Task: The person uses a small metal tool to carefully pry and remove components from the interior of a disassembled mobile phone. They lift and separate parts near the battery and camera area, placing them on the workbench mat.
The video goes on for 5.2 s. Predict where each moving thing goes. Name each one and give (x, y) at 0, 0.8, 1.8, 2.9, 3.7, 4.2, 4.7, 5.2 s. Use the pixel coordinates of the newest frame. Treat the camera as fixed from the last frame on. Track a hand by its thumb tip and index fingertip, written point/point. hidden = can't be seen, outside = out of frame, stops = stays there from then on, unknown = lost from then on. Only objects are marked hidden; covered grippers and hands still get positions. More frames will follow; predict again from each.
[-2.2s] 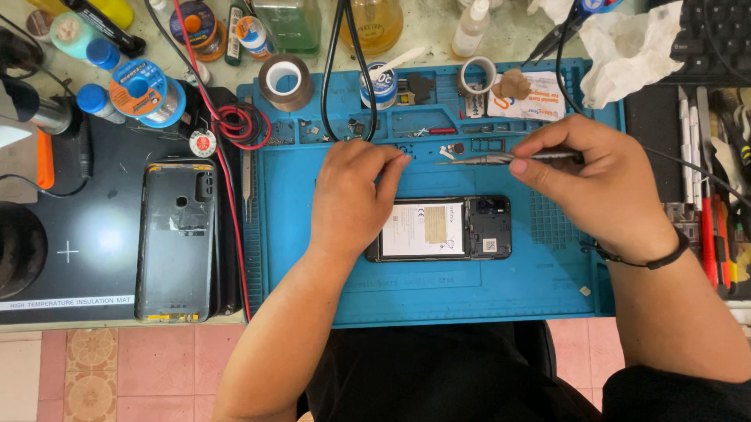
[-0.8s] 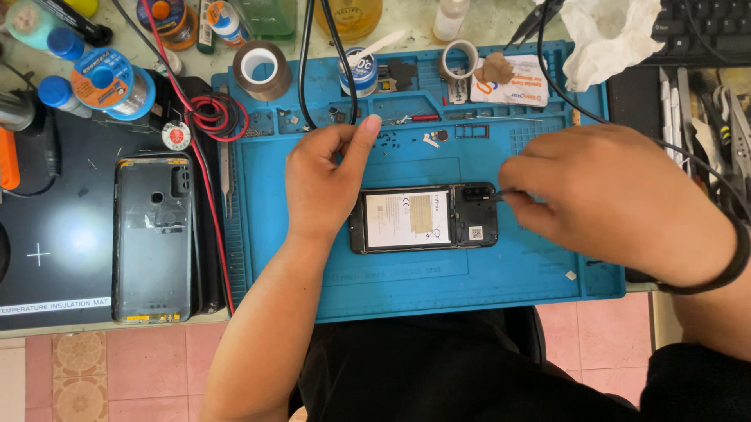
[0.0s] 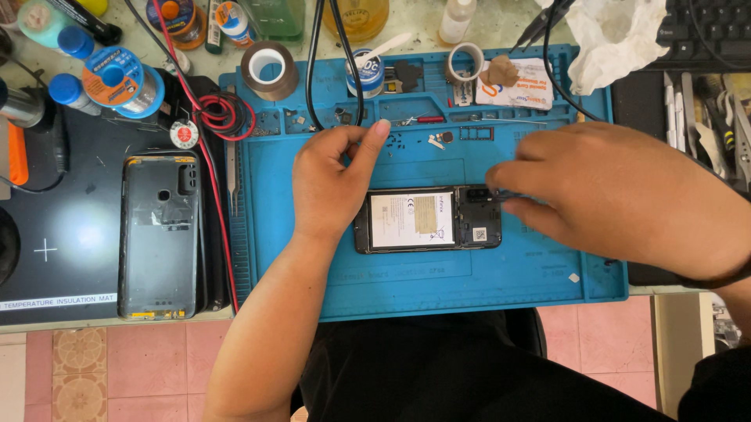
metal precision screwdriver: (507, 196) (495, 159) (510, 186) (476, 200) (491, 159) (489, 154) (503, 144) (571, 170)
left hand: (386, 130)/(372, 138) (429, 183)/(424, 158) (383, 148)/(375, 142) (393, 148)/(378, 147) (426, 187)/(419, 158) (417, 173)/(411, 169) (317, 107)/(357, 139) (300, 106)/(362, 138)
right hand: (512, 205)/(494, 185) (499, 165)/(500, 147) (519, 189)/(531, 177) (483, 206)/(463, 178) (500, 167)/(499, 147) (500, 157)/(505, 142) (521, 132)/(525, 128) (583, 172)/(587, 159)

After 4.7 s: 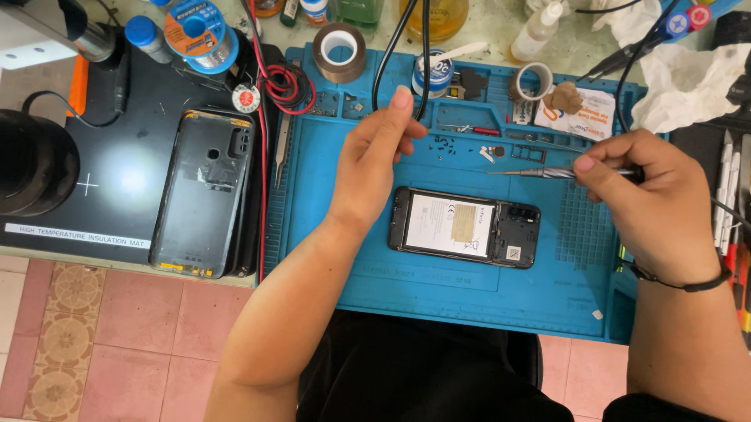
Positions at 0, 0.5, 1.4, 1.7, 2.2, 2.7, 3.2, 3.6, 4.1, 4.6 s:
metal precision screwdriver: (566, 173) (619, 214) hidden hidden (615, 281) (615, 281) (615, 281) (615, 281) hidden hidden
black plastic phone cover strip: (399, 218) (399, 218) (399, 218) (399, 218) (401, 233) (399, 234) (396, 235) (394, 234) (394, 237) (429, 171)
left hand: (401, 99)/(422, 139) (386, 95)/(427, 139) (353, 86)/(418, 131) (351, 87)/(416, 130) (348, 84)/(412, 127) (345, 83)/(414, 128) (351, 85)/(416, 130) (353, 83)/(417, 128) (348, 83)/(417, 128) (403, 97)/(428, 128)
right hand: (582, 167)/(586, 163) (629, 218)/(634, 207) (423, 239)/(399, 224) (421, 234)/(401, 224) (414, 231)/(399, 224) (414, 232)/(398, 224) (411, 228)/(403, 223) (413, 234)/(396, 223) (399, 255)/(388, 226) (451, 171)/(461, 164)

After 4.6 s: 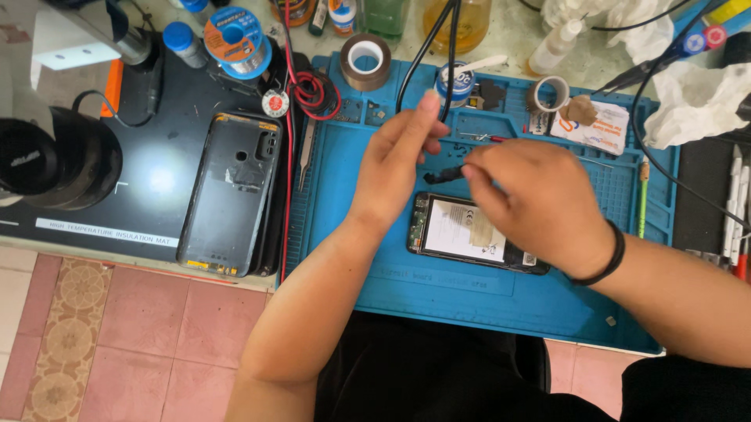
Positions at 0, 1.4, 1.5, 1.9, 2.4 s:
black plastic phone cover strip: (447, 175) (517, 172) stops
left hand: (425, 105)/(444, 136) (487, 181)/(489, 151) (487, 181)/(490, 154) stops
right hand: (466, 177)/(476, 170) (545, 196)/(551, 171) stops

